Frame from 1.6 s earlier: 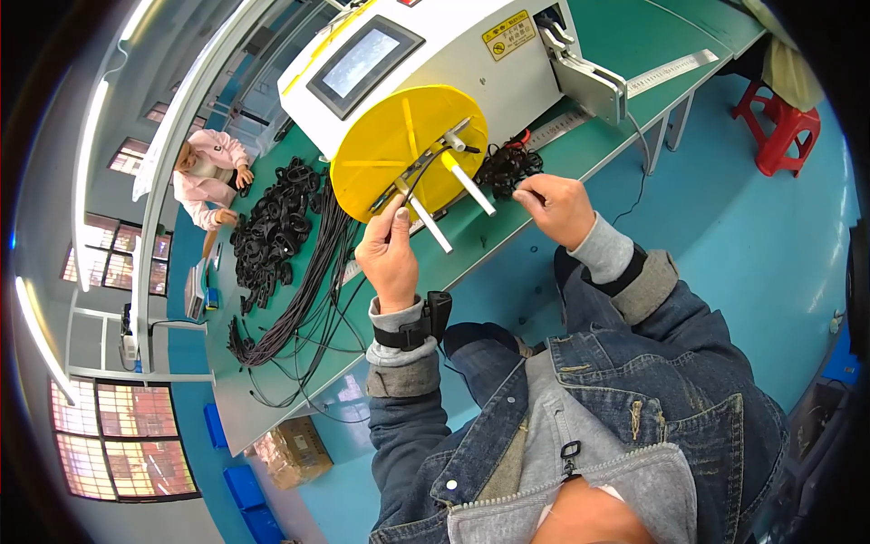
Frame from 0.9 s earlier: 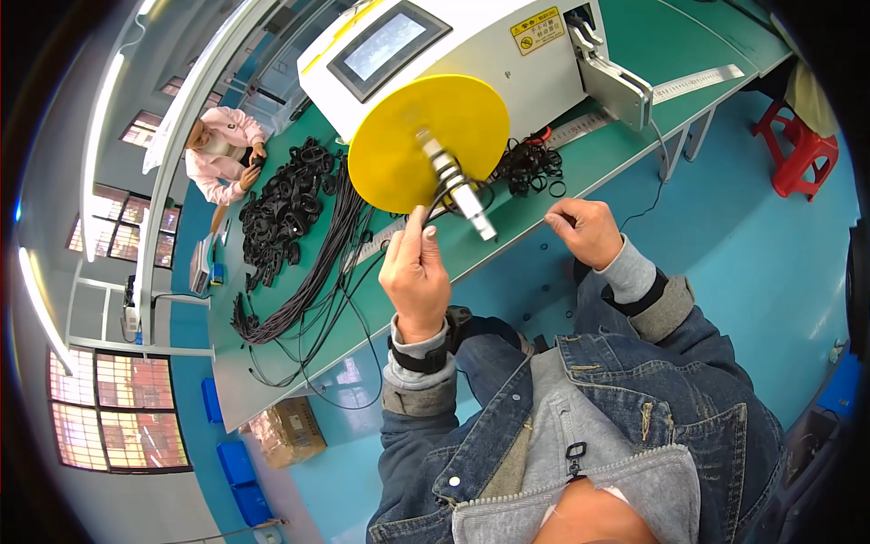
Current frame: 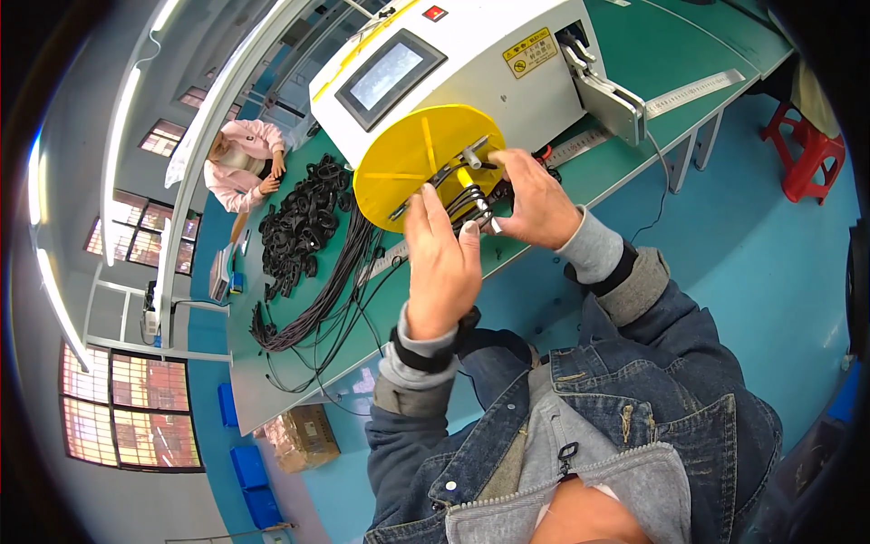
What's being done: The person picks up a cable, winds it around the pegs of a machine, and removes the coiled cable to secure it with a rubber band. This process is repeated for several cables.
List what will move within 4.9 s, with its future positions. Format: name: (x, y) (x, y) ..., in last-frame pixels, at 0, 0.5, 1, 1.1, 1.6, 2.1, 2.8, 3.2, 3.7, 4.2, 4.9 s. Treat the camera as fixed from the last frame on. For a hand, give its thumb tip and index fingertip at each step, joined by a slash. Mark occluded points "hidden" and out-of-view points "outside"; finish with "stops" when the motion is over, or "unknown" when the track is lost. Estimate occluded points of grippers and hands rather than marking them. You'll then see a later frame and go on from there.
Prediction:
black cable: (466, 201) (473, 201) (472, 203) (473, 202) (514, 297) (513, 305) (511, 289) (509, 295) (518, 297) (515, 315) (498, 297)
black rubber band: hidden hidden hidden hidden (556, 207) (556, 207) (556, 207) (556, 207) (556, 207) (556, 207) (544, 236)
left hand: (466, 226)/(429, 190) (472, 221)/(444, 189) (474, 215)/(453, 219) (475, 218)/(455, 221) (521, 303)/(514, 277) (518, 324)/(512, 305) (498, 298)/(519, 285) (512, 295)/(516, 286) (520, 283)/(528, 289) (536, 329)/(530, 329) (520, 311)/(521, 301)
right hand: (484, 211)/(492, 168) (469, 217)/(477, 163) (468, 210)/(484, 183) (472, 212)/(488, 189) (520, 290)/(528, 268) (522, 299)/(525, 279) (520, 274)/(521, 260) (512, 280)/(518, 265) (521, 279)/(525, 263) (524, 313)/(527, 299) (543, 242)/(547, 236)

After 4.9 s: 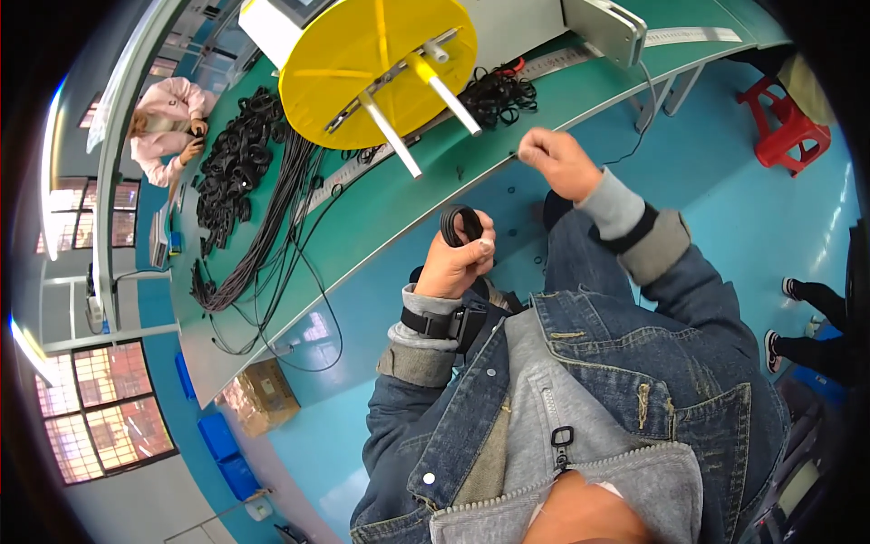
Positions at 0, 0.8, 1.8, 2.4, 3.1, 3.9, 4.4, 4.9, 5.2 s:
black cable: (461, 226) (451, 244) (439, 249) hidden hidden hidden hidden hidden hidden
black cable: hidden hidden hidden hidden (288, 263) (219, 340) (256, 373) (455, 206) (409, 99)
black rubber band: (515, 155) (473, 226) (453, 262) hidden hidden hidden hidden hidden hidden
left hand: (489, 242)/(488, 230) (481, 253)/(470, 240) (468, 260)/(451, 224) (174, 171)/(191, 171) (276, 268)/(278, 265) (219, 345)/(218, 331) (310, 370)/(286, 365) (401, 240)/(401, 221) (365, 139)/(360, 131)
right hand: (514, 162)/(517, 157) (493, 237)/(479, 236) (464, 256)/(456, 243) (529, 218)/(530, 222) (508, 232)/(511, 237) (406, 276)/(373, 211) (415, 295)/(416, 287) (519, 182)/(503, 156) (462, 101)/(477, 92)

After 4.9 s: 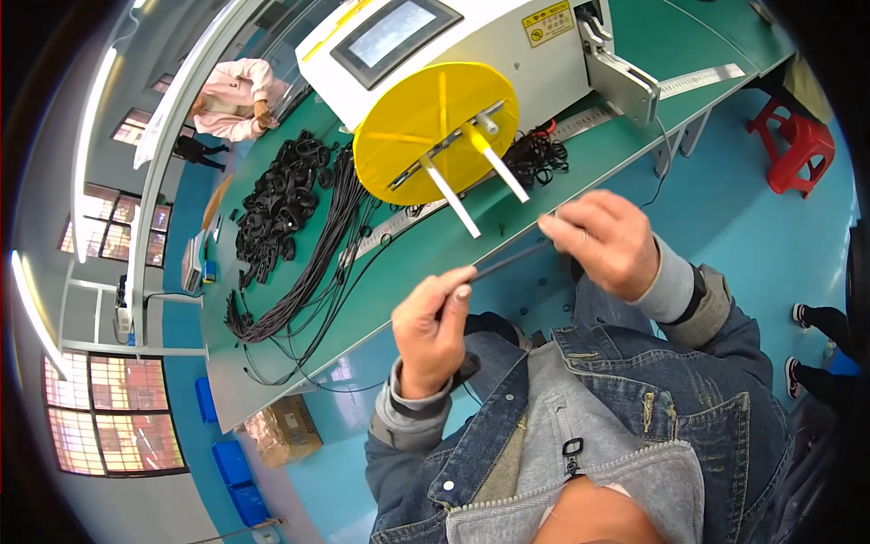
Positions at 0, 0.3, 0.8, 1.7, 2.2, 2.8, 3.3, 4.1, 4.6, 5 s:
black cable: (510, 258) (467, 160) (454, 144) (467, 178) (485, 178) (480, 176) (486, 176) (528, 227) (497, 273) (504, 280)
left hand: (461, 286)/(461, 269) (428, 193)/(424, 185) (426, 175)/(424, 169) (435, 224)/(427, 208) (482, 192)/(466, 170) (475, 196)/(435, 155) (485, 198)/(452, 157) (512, 252)/(500, 237) (504, 266)/(526, 277) (523, 275)/(524, 290)
right hand: (563, 238)/(552, 217) (512, 163)/(525, 155) (533, 155)/(548, 153) (580, 238)/(588, 240) (559, 223)/(570, 222) (491, 188)/(511, 126) (485, 202)/(486, 140) (535, 231)/(540, 213) (500, 255)/(504, 239) (511, 265)/(512, 249)

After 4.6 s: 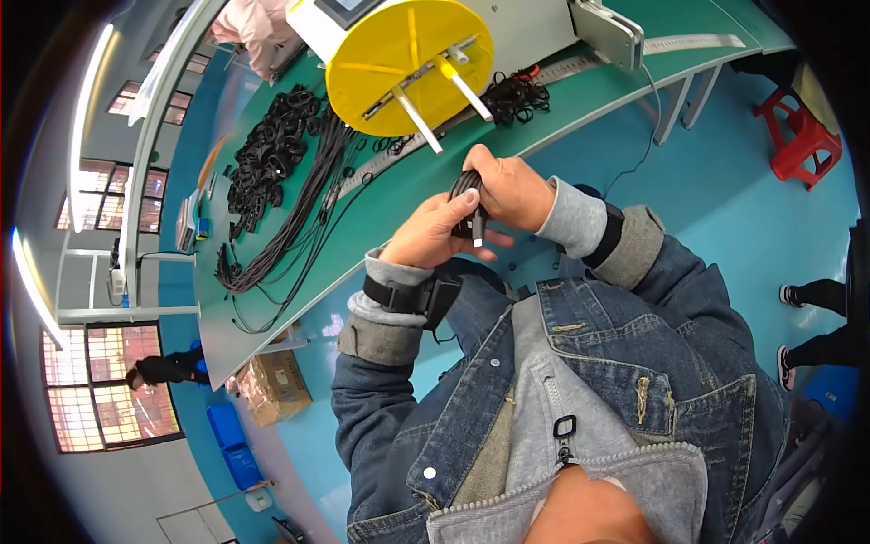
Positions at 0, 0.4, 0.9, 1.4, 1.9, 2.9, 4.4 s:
black cable: (468, 201) (477, 212) (484, 228) (483, 232) (465, 201) (476, 234) hidden
black rubber band: hidden hidden hidden hidden (518, 154) (477, 209) hidden
left hand: (471, 191)/(497, 206) (494, 204)/(497, 223) (500, 247)/(497, 253) (510, 247)/(509, 241) (498, 205)/(495, 197) (499, 252)/(499, 237) (341, 190)/(337, 192)
right hand: (472, 186)/(476, 170) (485, 198)/(487, 182) (489, 228)/(483, 220) (549, 124)/(547, 112) (526, 146)/(527, 143) (490, 219)/(465, 198) (534, 235)/(533, 238)

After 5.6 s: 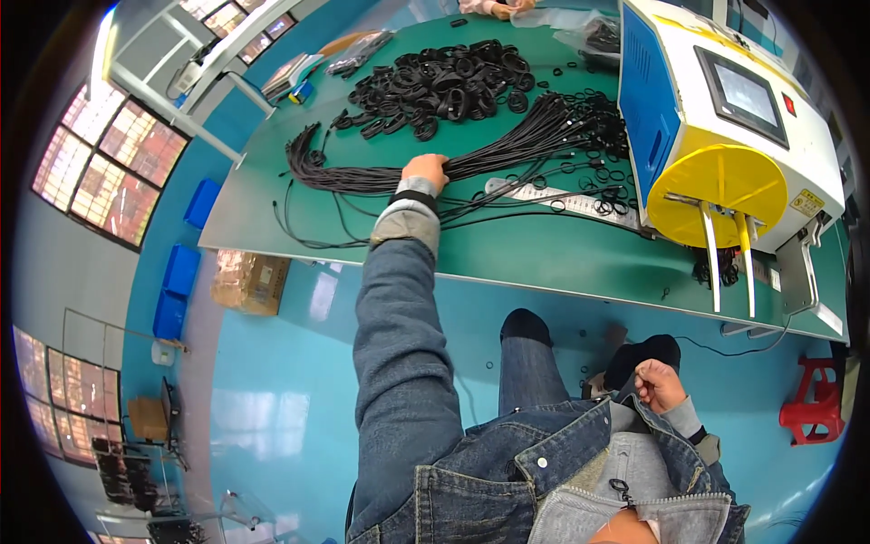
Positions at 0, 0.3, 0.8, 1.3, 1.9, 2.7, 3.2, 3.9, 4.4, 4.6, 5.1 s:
black cable: hidden hidden (438, 214) (464, 218) (674, 406) (711, 208) (700, 204) (718, 253) (738, 266) (729, 260) (726, 268)
bundle of straight black cables: (428, 173) (429, 173) (459, 171) stops
left hand: (441, 170)/(442, 161) (438, 171)/(441, 161) (432, 190)/(428, 187) (453, 218)/(453, 214) (616, 418)/(624, 404) (677, 214)/(678, 200) (667, 224)/(669, 210) (683, 274)/(695, 252) (733, 288)/(748, 264) (719, 292)/(729, 249) (720, 282)/(729, 224)
right hand: (642, 366)/(640, 369) (635, 363)/(634, 367) (638, 369)/(636, 372) (635, 372)/(634, 374) (719, 382)/(743, 372) (729, 237)/(736, 228) (727, 304)/(728, 299) (701, 336)/(699, 333) (722, 293)/(728, 294) (713, 288)/(723, 293) (714, 283)/(742, 231)

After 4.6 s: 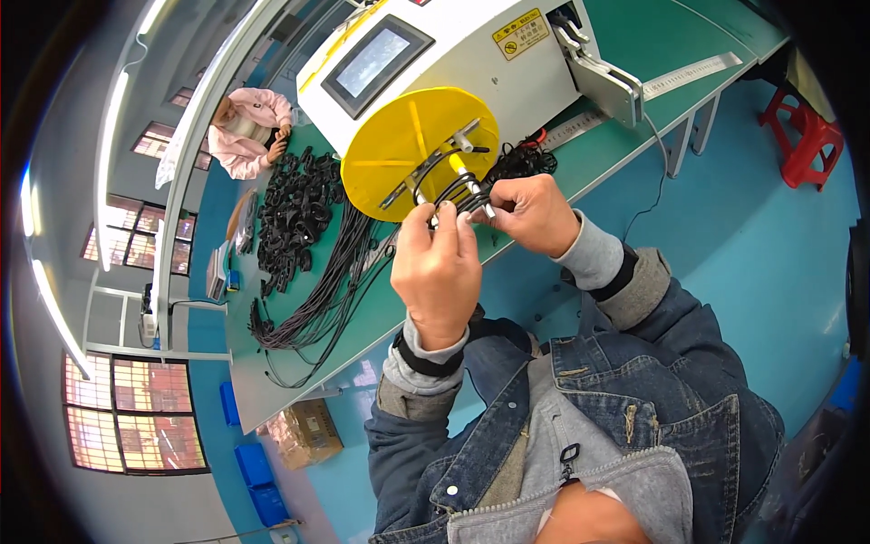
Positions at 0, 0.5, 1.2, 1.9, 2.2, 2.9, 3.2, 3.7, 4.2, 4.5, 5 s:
black cable: (459, 194) (464, 201) (507, 246) (511, 304) (514, 305) (510, 296) (485, 283) (464, 306) (492, 320) (505, 316) (469, 325)
black rubber band: hidden hidden hidden hidden hidden (528, 189) (508, 227) (500, 321) (498, 304) (504, 314) hidden
left hand: (465, 228)/(433, 198) (459, 221)/(422, 179) (500, 264)/(480, 250) (527, 328)/(526, 327) (527, 319)/(523, 316) (534, 304)/(533, 296) (513, 291)/(507, 275) (487, 302)/(483, 295) (517, 335)/(517, 327) (526, 336)/(525, 324) (490, 333)/(489, 315)
right hand: (481, 220)/(500, 211) (470, 220)/(464, 153) (508, 244)/(514, 225) (514, 295)/(513, 279) (516, 306)/(510, 292) (531, 184)/(534, 178) (513, 220)/(515, 229) (523, 303)/(518, 311) (508, 310)/(479, 296) (518, 316)/(477, 292) (549, 300)/(544, 297)

